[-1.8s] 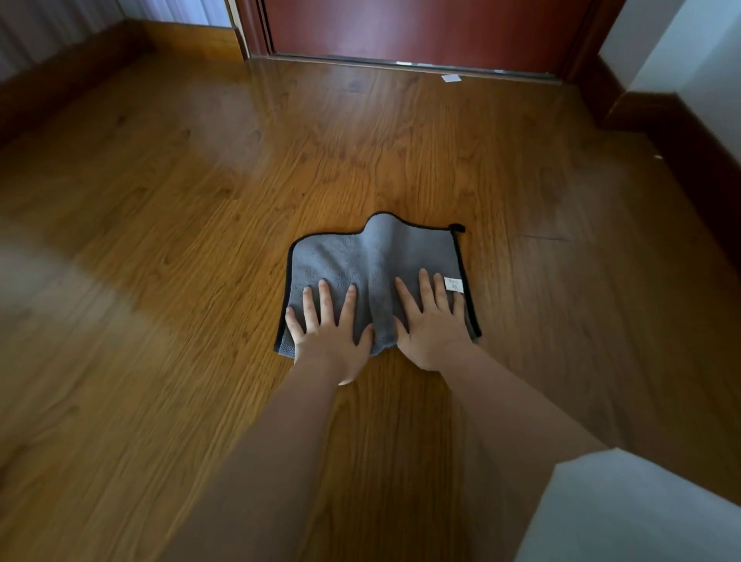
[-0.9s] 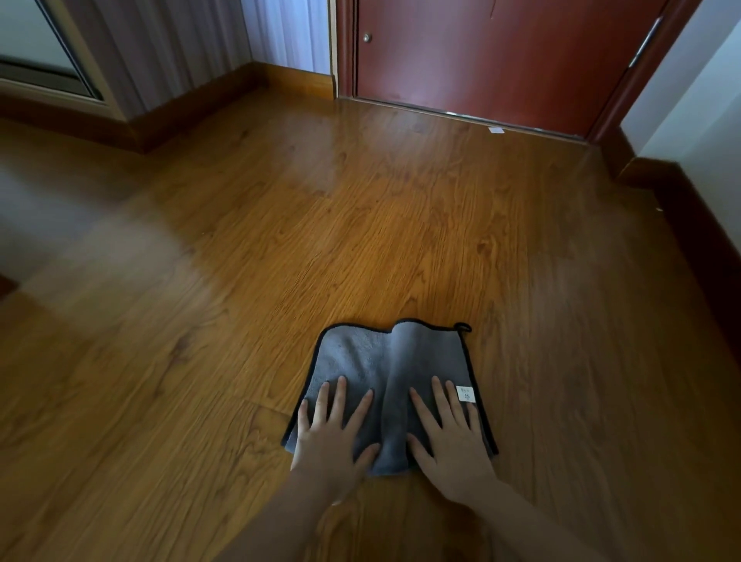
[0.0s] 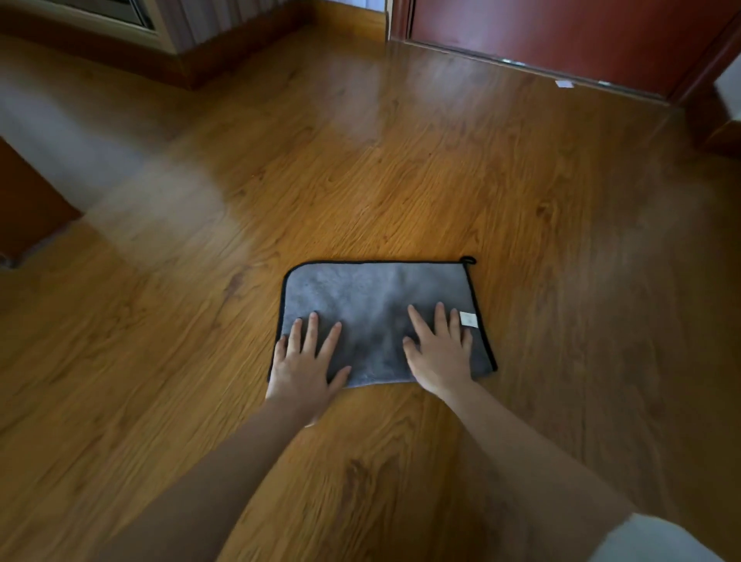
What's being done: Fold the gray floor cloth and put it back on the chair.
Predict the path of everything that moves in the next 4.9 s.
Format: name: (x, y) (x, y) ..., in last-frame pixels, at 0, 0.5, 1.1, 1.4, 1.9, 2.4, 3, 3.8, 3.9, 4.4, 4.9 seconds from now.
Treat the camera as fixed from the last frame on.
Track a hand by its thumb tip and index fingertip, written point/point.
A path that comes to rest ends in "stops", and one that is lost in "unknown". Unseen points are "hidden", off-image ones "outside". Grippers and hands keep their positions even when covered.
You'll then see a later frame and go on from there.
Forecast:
gray floor cloth with black trim: (380, 322) (292, 370) (510, 360) (471, 349) (283, 363) (369, 345) (426, 445) (384, 279) (383, 265) (380, 209) (381, 213)
left hand: (353, 363)/(337, 318) (258, 416)/(242, 380) (481, 394)/(466, 343) (438, 402)/(431, 347) (229, 421)/(215, 377) (335, 375)/(318, 334) (397, 487)/(386, 438) (375, 310)/(365, 276) (372, 296)/(365, 263) (368, 230)/(364, 205) (371, 236)/(363, 206)
right hand: (406, 335)/(412, 301) (343, 404)/(343, 374) (544, 398)/(555, 365) (505, 371)/(514, 349) (307, 379)/(324, 344) (400, 370)/(412, 337) (454, 494)/(456, 442) (387, 314)/(393, 273) (385, 305)/(392, 262) (382, 239)/(390, 206) (381, 241)/(392, 209)

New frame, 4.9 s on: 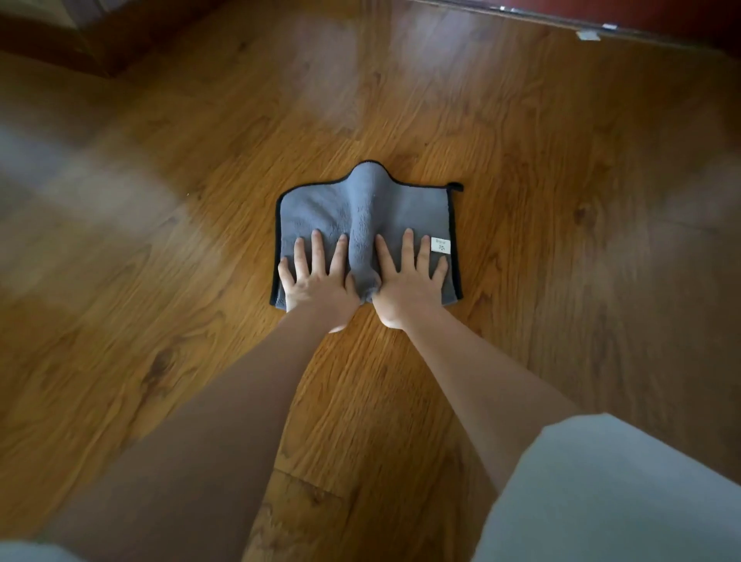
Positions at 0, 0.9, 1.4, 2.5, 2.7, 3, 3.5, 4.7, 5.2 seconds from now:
gray floor cloth with black trim: (366, 238) (351, 500) outside (444, 475) (286, 458) (97, 538) outside (464, 444) (218, 438)
left hand: (354, 271)/(340, 230) outside/(311, 493) outside (409, 530)/(377, 467) (237, 528)/(222, 471) outside outside (458, 523)/(434, 425) (215, 514)/(200, 429)
right hand: (369, 276)/(381, 230) outside/(374, 498) outside (489, 535)/(494, 457) (334, 496)/(348, 454) outside/(173, 519) outside (441, 521)/(481, 467) (223, 521)/(234, 429)

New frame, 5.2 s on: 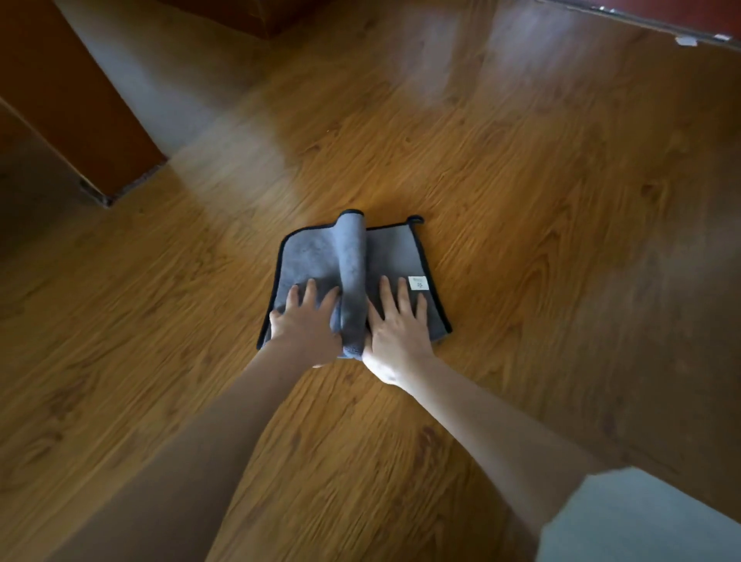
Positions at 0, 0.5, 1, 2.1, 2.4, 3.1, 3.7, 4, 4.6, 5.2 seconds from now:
gray floor cloth with black trim: (351, 285) (333, 327) (467, 362) (455, 360) (415, 365) (395, 362) (402, 361) (401, 363) (416, 371) (417, 364)
left hand: (344, 332)/(338, 280) (307, 373)/(282, 339) (435, 415)/(411, 368) (396, 406)/(402, 367) (329, 381)/(326, 350) (398, 397)/(378, 353) (376, 393)/(357, 338) (390, 400)/(368, 341) (382, 383)/(396, 353) (358, 370)/(380, 346)
right hand: (349, 336)/(361, 283) (370, 360)/(372, 330) (533, 392)/(530, 361) (493, 334)/(495, 327) (363, 399)/(365, 382) (407, 369)/(388, 337) (438, 365)/(464, 333) (418, 378)/(433, 353) (460, 399)/(445, 360) (492, 398)/(479, 360)

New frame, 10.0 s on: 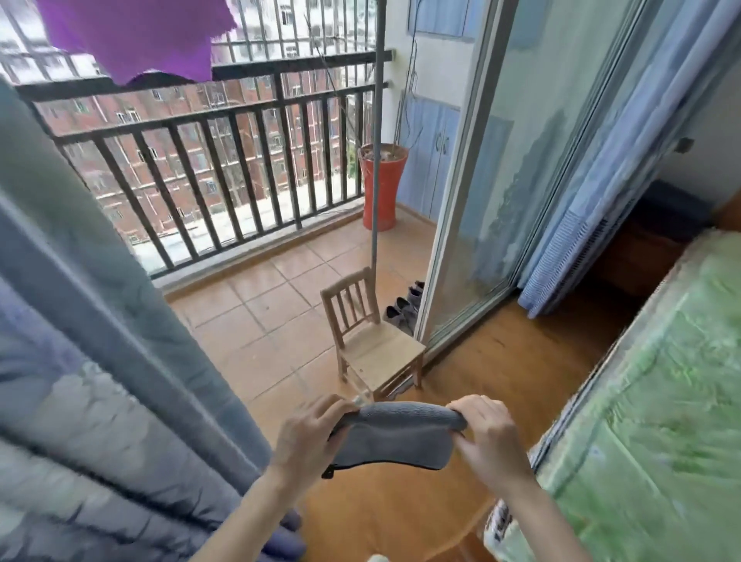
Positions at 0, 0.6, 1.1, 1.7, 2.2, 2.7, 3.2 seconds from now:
gray floor cloth with black trim: (396, 435) (402, 324) (377, 279) (378, 276) (376, 310) (382, 310) (371, 309)
left hand: (353, 420)/(356, 411) (370, 313)/(372, 310) (345, 288)/(350, 275) (353, 292)/(354, 282) (355, 330)/(357, 323) (370, 334)/(364, 330) (360, 336)/(357, 326)
right hand: (453, 440)/(447, 416) (442, 331)/(436, 315) (407, 282)/(404, 270) (399, 268)/(396, 264) (396, 301)/(392, 296) (393, 308)/(388, 306) (391, 301)/(384, 298)

